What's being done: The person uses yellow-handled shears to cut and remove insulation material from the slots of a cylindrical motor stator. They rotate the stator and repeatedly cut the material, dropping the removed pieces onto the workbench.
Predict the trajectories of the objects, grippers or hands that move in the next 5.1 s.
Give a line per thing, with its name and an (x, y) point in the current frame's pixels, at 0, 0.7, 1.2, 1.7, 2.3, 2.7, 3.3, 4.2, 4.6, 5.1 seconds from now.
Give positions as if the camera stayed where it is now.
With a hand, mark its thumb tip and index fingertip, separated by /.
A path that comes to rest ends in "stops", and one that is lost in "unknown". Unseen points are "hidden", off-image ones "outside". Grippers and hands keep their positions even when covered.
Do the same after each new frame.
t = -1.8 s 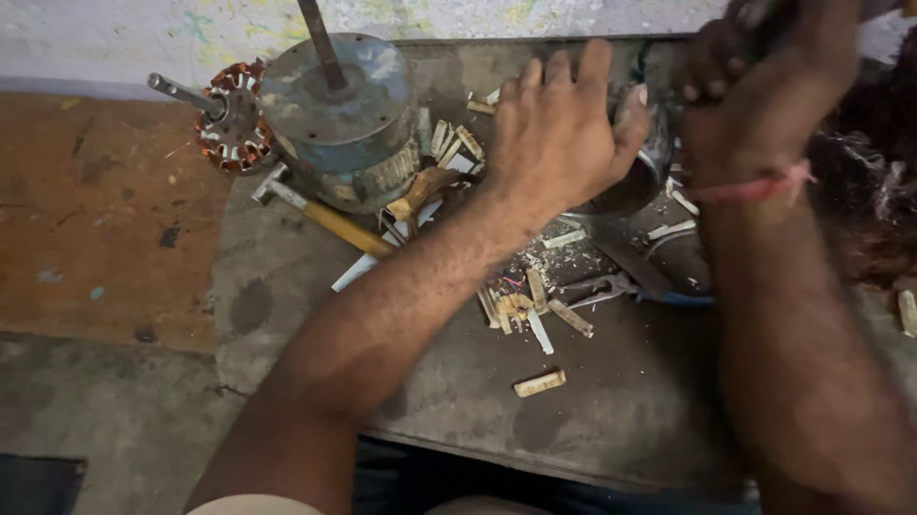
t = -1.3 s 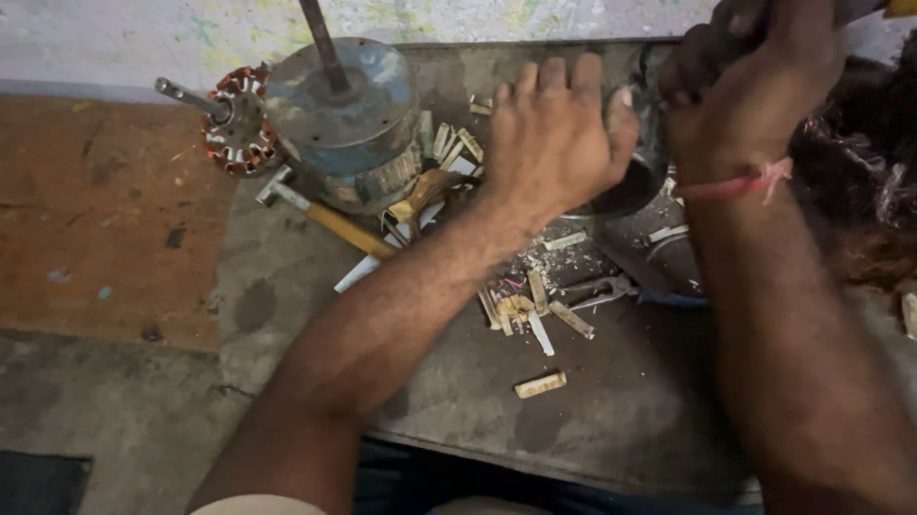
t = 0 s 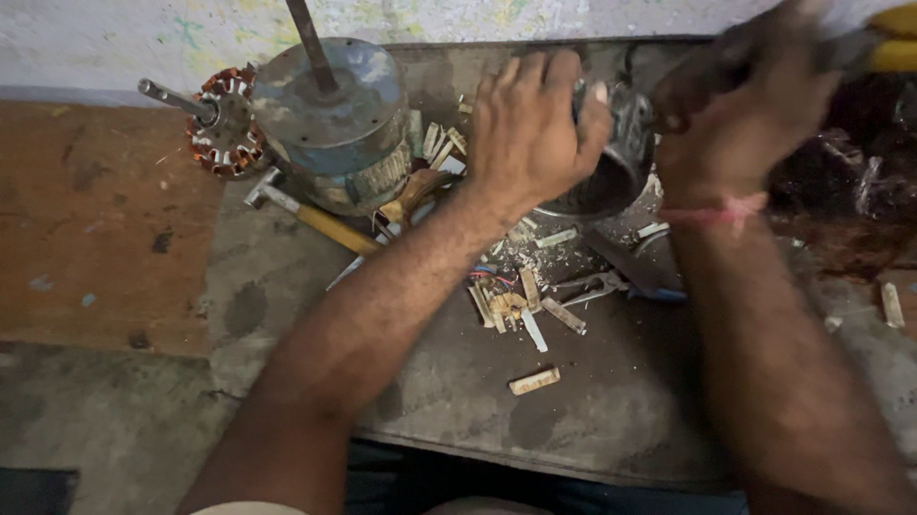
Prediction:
yellow-handled shears: (853, 51) (852, 35) (842, 58) (831, 83) (874, 101) (824, 35) (859, 145) (854, 105) (831, 176) (777, 224)
left hand: (592, 91)/(571, 70) (594, 95)/(569, 70) (595, 94)/(567, 74) (592, 92)/(560, 72) (601, 83)/(566, 68) (596, 80)/(564, 66) (595, 77)/(561, 51) (648, 128)/(647, 105) (607, 136)/(623, 107) (586, 87)/(576, 69)
right hand: outside/(755, 51) (805, 3)/(749, 67) (902, 42)/(813, 97) (808, 26)/(720, 93) (881, 56)/(773, 113) (774, 10)/(719, 68) (849, 59)/(751, 121) (760, 74)/(747, 71) (680, 182)/(673, 158) (676, 128)/(668, 124)

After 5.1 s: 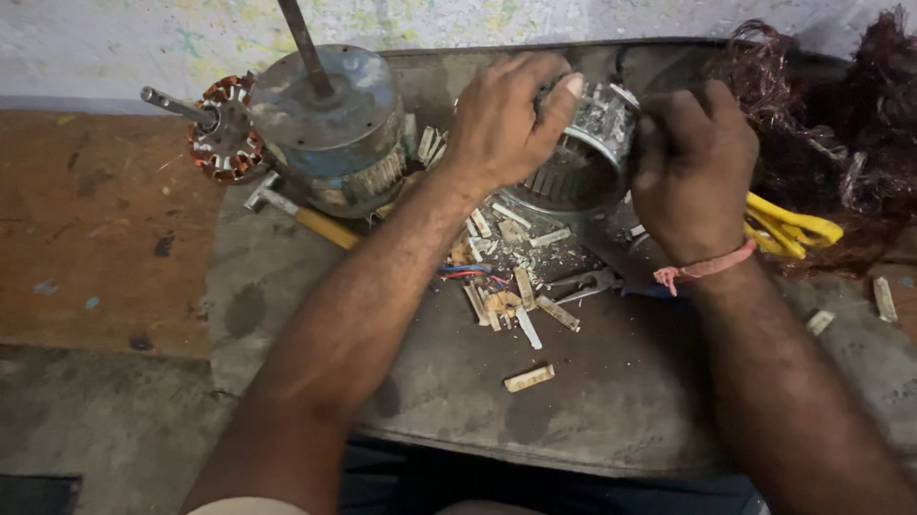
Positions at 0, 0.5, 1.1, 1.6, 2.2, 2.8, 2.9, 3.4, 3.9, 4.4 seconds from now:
yellow-handled shears: (759, 217) (757, 221) (754, 216) (752, 215) (774, 230) (751, 236) (753, 225) (759, 235) stops
right hand: (661, 127)/(652, 122) (650, 131)/(650, 128) (659, 136)/(652, 136) (650, 133)/(648, 128) (681, 134)/(672, 128) (651, 146)/(638, 135) (647, 130)/(646, 134) (657, 143)/(646, 136) (655, 147)/(650, 140) (659, 131)/(663, 148)

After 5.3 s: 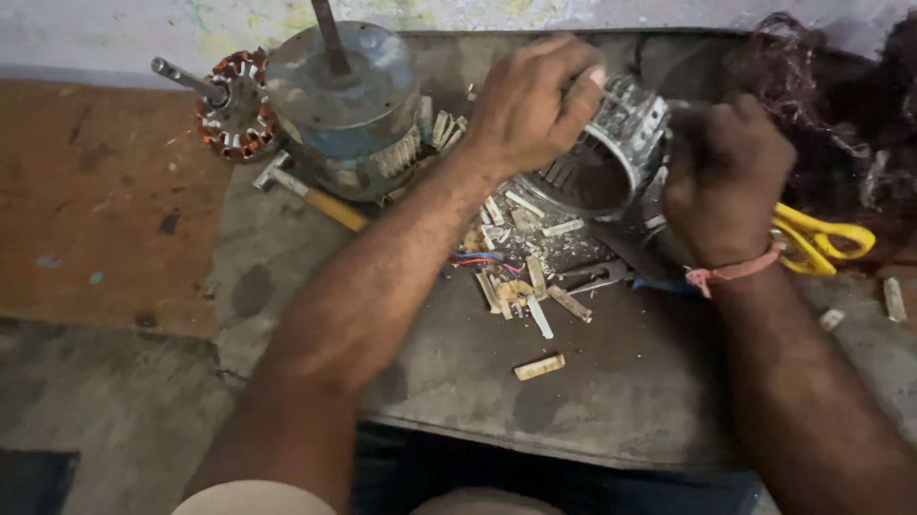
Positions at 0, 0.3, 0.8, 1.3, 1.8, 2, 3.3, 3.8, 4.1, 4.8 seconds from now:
cylindrical metal motor stator: (596, 145) (594, 153) (603, 155) (607, 151) (609, 153) (613, 153) (563, 117) (565, 117) (566, 114) (579, 127)
yellow-handled shears: (791, 229) (786, 244) (810, 227) (799, 238) (788, 246) (799, 250) (804, 133) outside (822, 36) (812, 84)
left hand: (593, 80)/(590, 65) (597, 83)/(596, 69) (601, 95)/(604, 74) (601, 95)/(609, 70) (654, 210)/(675, 82) (612, 209)/(676, 110) (547, 123)/(548, 46) (550, 128)/(545, 46) (558, 127)/(546, 34) (601, 151)/(581, 52)
right hand: (695, 138)/(689, 128) (684, 158)/(679, 130) (690, 141)/(689, 123) (698, 146)/(718, 132) (709, 150)/(714, 128) (717, 141)/(725, 122) (837, 11)/outside (709, 61)/(719, 53) (724, 82)/(756, 37) (720, 45)/(718, 55)

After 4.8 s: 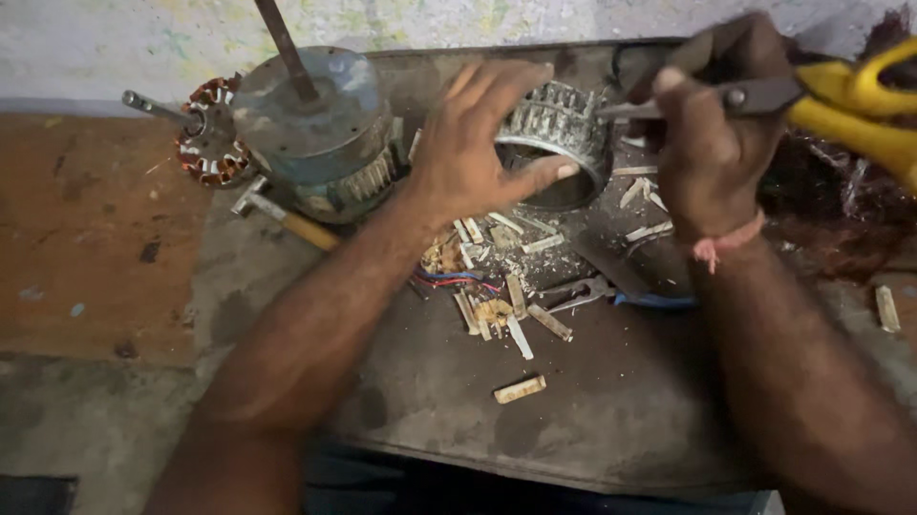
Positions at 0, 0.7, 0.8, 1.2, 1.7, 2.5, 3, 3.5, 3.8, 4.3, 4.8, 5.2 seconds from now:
cylindrical metal motor stator: (546, 146) (536, 144) (536, 145) (534, 145) (537, 144) (546, 138) (542, 138) (539, 140) (535, 138) stops
yellow-handled shears: (781, 97) (770, 26) (774, 26) (763, 22) (769, 31) (827, 54) (824, 114) (820, 179) (730, 170) (725, 200) (723, 206) (719, 206)
left hand: (571, 169)/(543, 68) (532, 99)/(527, 65) (532, 100)/(527, 67) (532, 102)/(527, 69) (528, 108)/(523, 72) (591, 146)/(576, 81) (554, 96)/(551, 96) (547, 99)/(535, 39) (529, 94)/(521, 61) (512, 74)/(509, 54) stops
right hand: (681, 59)/(681, 68) outside/(664, 20) outside/(666, 25) outside/(685, 9) outside/(658, 16) (832, 2)/(715, 47) (613, 183)/(621, 138) (651, 85)/(628, 64) (604, 88)/(600, 86) (617, 116)/(611, 114) stops

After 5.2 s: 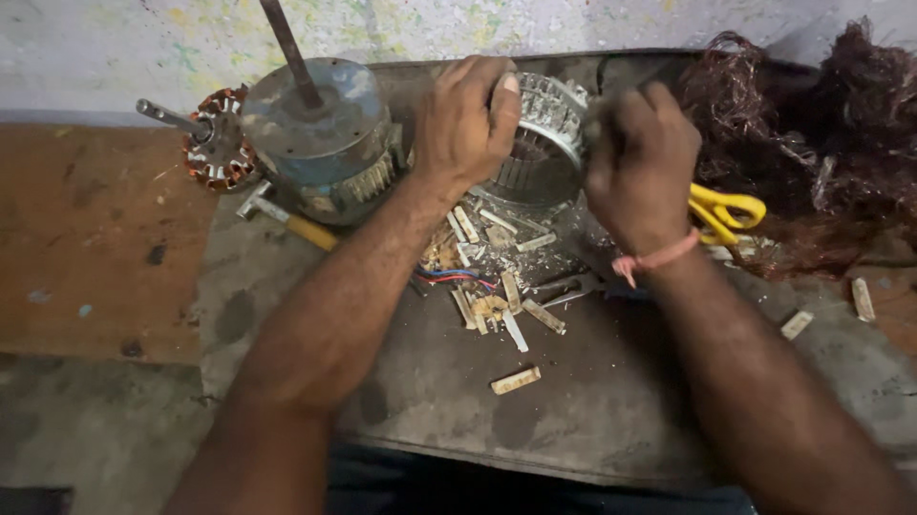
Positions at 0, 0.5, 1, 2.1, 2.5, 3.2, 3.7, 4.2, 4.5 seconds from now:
cylindrical metal motor stator: (524, 139) (530, 146) (525, 148) (533, 155) (539, 152) (537, 150) (530, 147) stops
yellow-handled shears: (699, 203) (703, 198) (699, 216) (616, 207) (621, 253) (761, 186) (713, 41) (726, 58) (806, 88)
left hand: (511, 88)/(508, 69) (510, 93)/(508, 74) (508, 91)/(507, 71) (546, 119)/(562, 53) (530, 124)/(554, 107) (525, 110)/(522, 59) (523, 111)/(515, 74) (520, 98)/(513, 69) (516, 95)/(504, 71)
right hand: (604, 118)/(602, 124) (608, 117)/(609, 120) (604, 125)/(604, 126) (601, 143)/(620, 143) (631, 211)/(611, 211) (688, 120)/(661, 124) (645, 19)/(623, 55) (661, 37)/(621, 69) (798, 58)/(722, 88)

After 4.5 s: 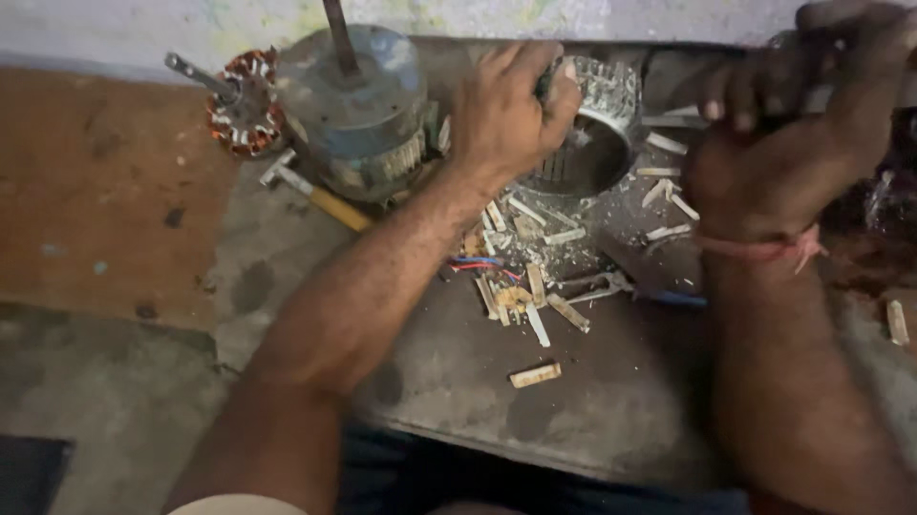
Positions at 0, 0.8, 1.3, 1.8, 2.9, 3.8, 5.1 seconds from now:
cylindrical metal motor stator: (573, 127) (564, 135) (568, 130) (572, 134) (580, 140) (583, 140) (593, 142)
yellow-handled shears: (888, 89) (828, 105) (882, 94) (851, 82) (853, 68) (855, 74) (757, 36)
left hand: (562, 76)/(550, 49) (553, 85)/(548, 53) (558, 85)/(551, 54) (556, 93)/(551, 58) (560, 98)/(558, 62) (564, 101)/(566, 62) (631, 199)/(661, 89)
right hand: (884, 54)/(791, 82) (806, 37)/(712, 89) (865, 53)/(780, 71) (828, 22)/(739, 55) (824, 12)/(746, 62) (819, 29)/(751, 64) (739, 68)/outside

